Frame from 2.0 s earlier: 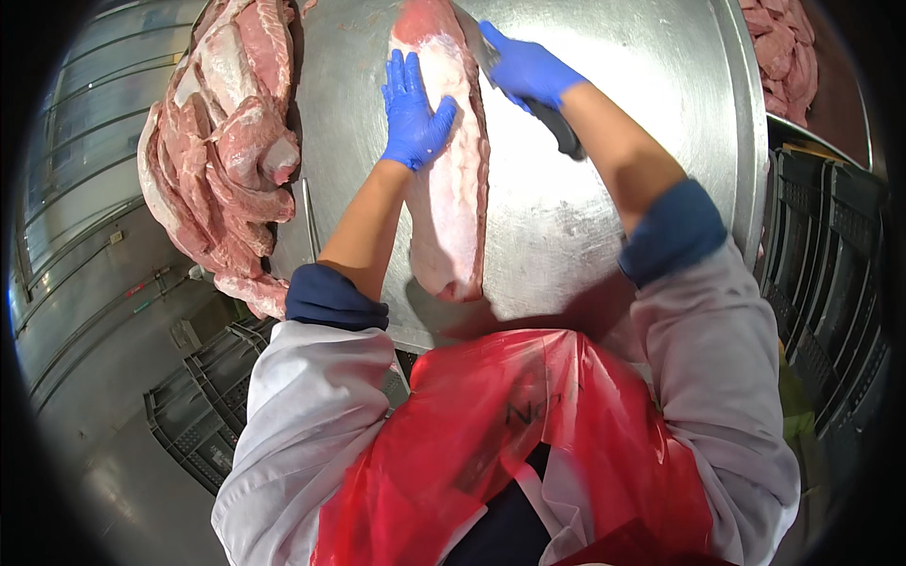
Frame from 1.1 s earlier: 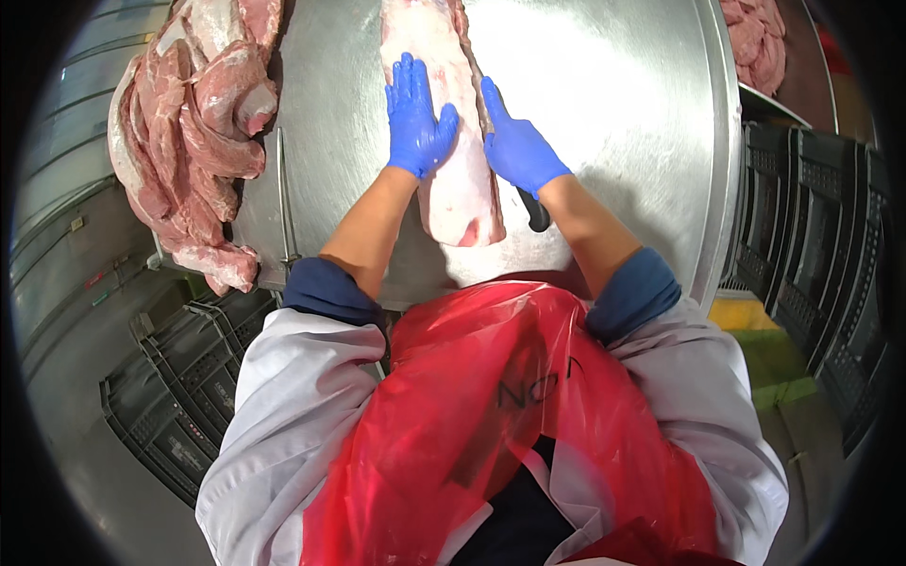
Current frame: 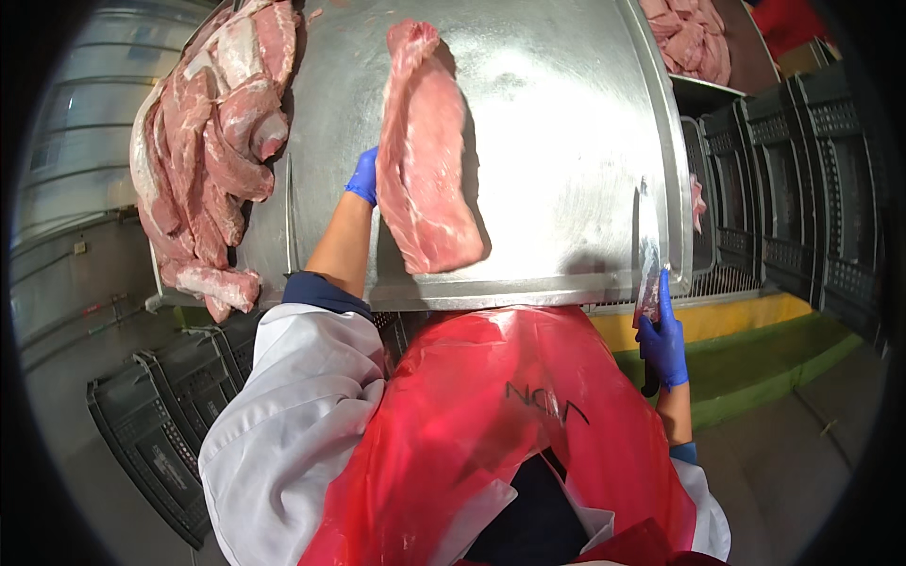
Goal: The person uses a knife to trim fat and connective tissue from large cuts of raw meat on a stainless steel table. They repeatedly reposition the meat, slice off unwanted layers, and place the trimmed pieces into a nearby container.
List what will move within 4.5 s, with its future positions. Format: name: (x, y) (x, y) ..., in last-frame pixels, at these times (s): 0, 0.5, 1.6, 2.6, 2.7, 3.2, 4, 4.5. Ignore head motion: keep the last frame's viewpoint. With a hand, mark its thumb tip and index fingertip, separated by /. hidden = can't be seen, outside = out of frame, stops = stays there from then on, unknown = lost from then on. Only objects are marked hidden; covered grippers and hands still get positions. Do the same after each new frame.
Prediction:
large knife with black handle: (650, 276) (646, 184) (514, 67) (524, 77) (516, 73) (484, 65) (501, 76) (450, 128)
long raw pork loin: (426, 156) (452, 160) (471, 144) (470, 159) (470, 158) (467, 148) (449, 164) (440, 160)
left hand: (393, 144)/(409, 138) (421, 60)/(402, 71) (461, 40)/(457, 45) (452, 62)/(449, 65) (454, 61)/(450, 63) (456, 45)/(453, 48) (408, 123)/(402, 102) (399, 74)/(394, 62)
right hand: (647, 324)/(666, 272) (651, 220)/(657, 164) (528, 71)/(498, 45) (529, 82)/(492, 59) (522, 78)/(486, 54) (505, 77)/(470, 52) (510, 93)/(493, 59) (473, 134)/(436, 114)

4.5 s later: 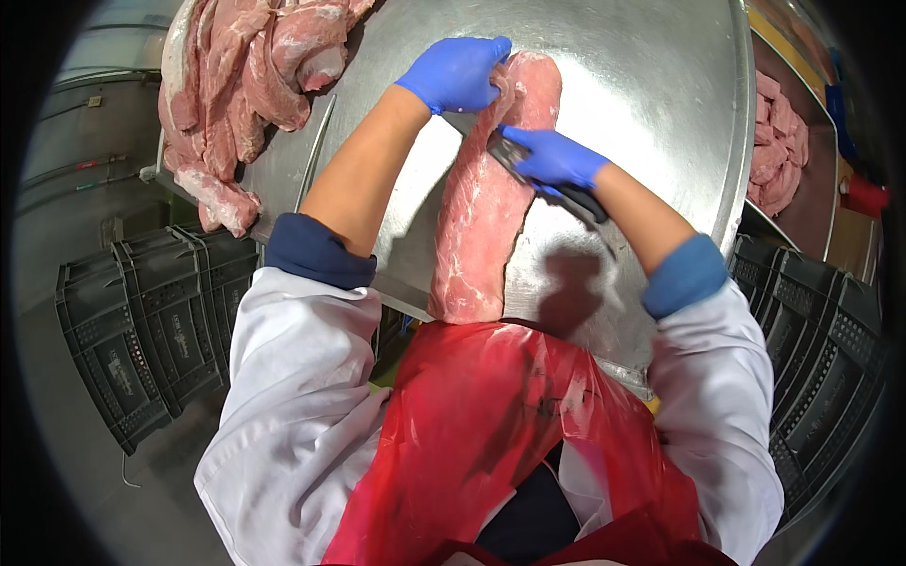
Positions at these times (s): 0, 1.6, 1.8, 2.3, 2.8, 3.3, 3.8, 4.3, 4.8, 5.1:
large knife with black handle: (512, 156) (460, 325) (459, 334) (582, 269) (642, 315) (584, 163) (584, 162) (577, 198) (581, 169) (571, 278)
long raw pork loin: (490, 191) (437, 222) (437, 222) (437, 222) (478, 192) (532, 194) (533, 187) (533, 187) (533, 187) (502, 163)
long thin strip of red meat: (490, 105) hidden (176, 369) (294, 368) hidden hidden hidden hidden hidden hidden
right hand: (533, 176)/(504, 133) (470, 331)/(434, 290) (496, 350)/(455, 315) (581, 294)/(595, 237) (629, 336)/(662, 298) (584, 178)/(597, 128) (582, 175)/(597, 129) (578, 213)/(592, 164) (582, 181)/(591, 131) (571, 310)/(588, 264)

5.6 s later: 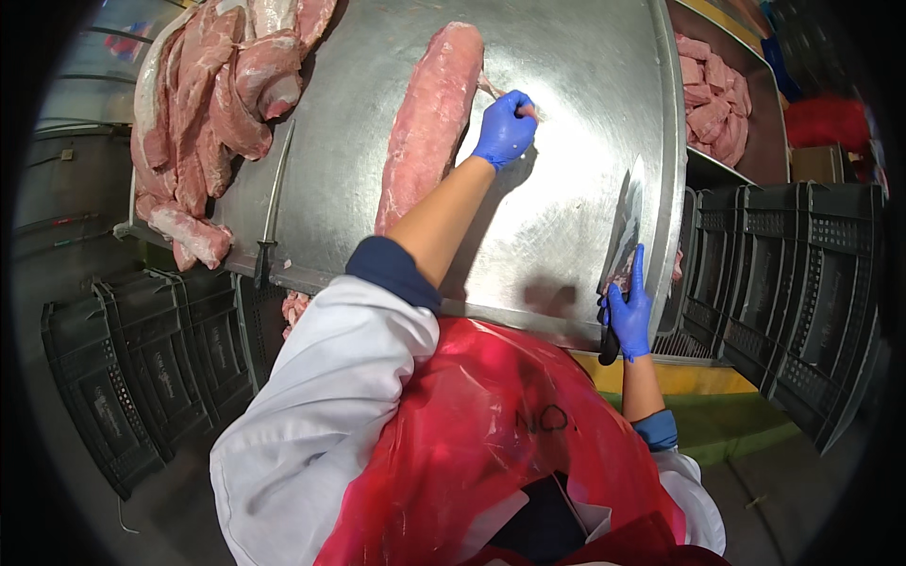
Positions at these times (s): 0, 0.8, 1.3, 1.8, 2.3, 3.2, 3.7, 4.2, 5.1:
large knife with black handle: (623, 262) (527, 168) (634, 260) (614, 254) (532, 185) (611, 265) (546, 154) (502, 134) (496, 200)
long raw pork loin: (428, 134) (428, 134) (395, 150) (423, 153) (438, 154) (431, 148) (418, 147) (427, 145) (428, 155)
small pink meat scrap: (518, 106) (724, 268) hidden hidden hidden hidden hidden hidden hidden
left hand: (528, 115)/(531, 116) (689, 252)/(706, 188) (365, 137)/(353, 132) (440, 148)/(423, 103) (444, 156)/(447, 119) (479, 164)/(490, 125) (477, 133)/(472, 137) (489, 121)/(488, 126) (488, 114)/(482, 114)
right hand: (613, 288)/(643, 247) (516, 192)/(534, 161) (623, 271)/(651, 241) (605, 272)/(634, 236) (531, 193)/(546, 148) (606, 292)/(624, 246) (542, 178)/(560, 135) (502, 152)/(511, 107) (491, 215)/(495, 169)

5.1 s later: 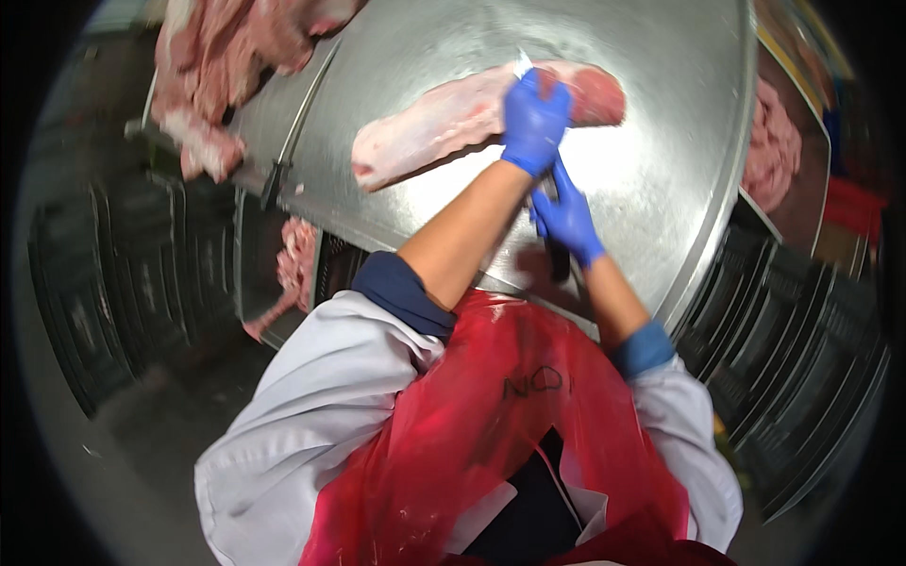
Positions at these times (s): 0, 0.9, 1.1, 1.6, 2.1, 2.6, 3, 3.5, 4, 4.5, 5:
large knife with black handle: (544, 177) (498, 108) (479, 184) (445, 141) (405, 198) (375, 202) (426, 210) (508, 225) (628, 255) (623, 209) (588, 175)
long raw pork loin: (484, 110) (484, 110) (484, 110) (484, 110) (484, 110) (484, 110) (484, 110) (484, 110) (484, 110) (537, 115) (564, 128)
long pale strip of fat: (546, 85) (589, 94) (577, 102) (577, 111) (570, 128) (541, 156) (534, 107) (821, 325) (692, 290) (692, 290) hidden
left hand: (566, 89)/(559, 87) (620, 108)/(609, 111) (613, 108)/(603, 110) (644, 149)/(633, 151) (661, 269)/(641, 263) (409, 486)/(404, 480) (565, 531)/(594, 528) unknown
right hand: (535, 191)/(552, 145) (492, 141)/(496, 112) (477, 207)/(493, 159) (439, 162)/(453, 127) (402, 215)/(416, 175) (370, 222)/(387, 178) (331, 197)/(331, 191) (498, 247)/(529, 192) (603, 279)/(644, 246) (608, 225)/(646, 198) (572, 190)/(615, 164)

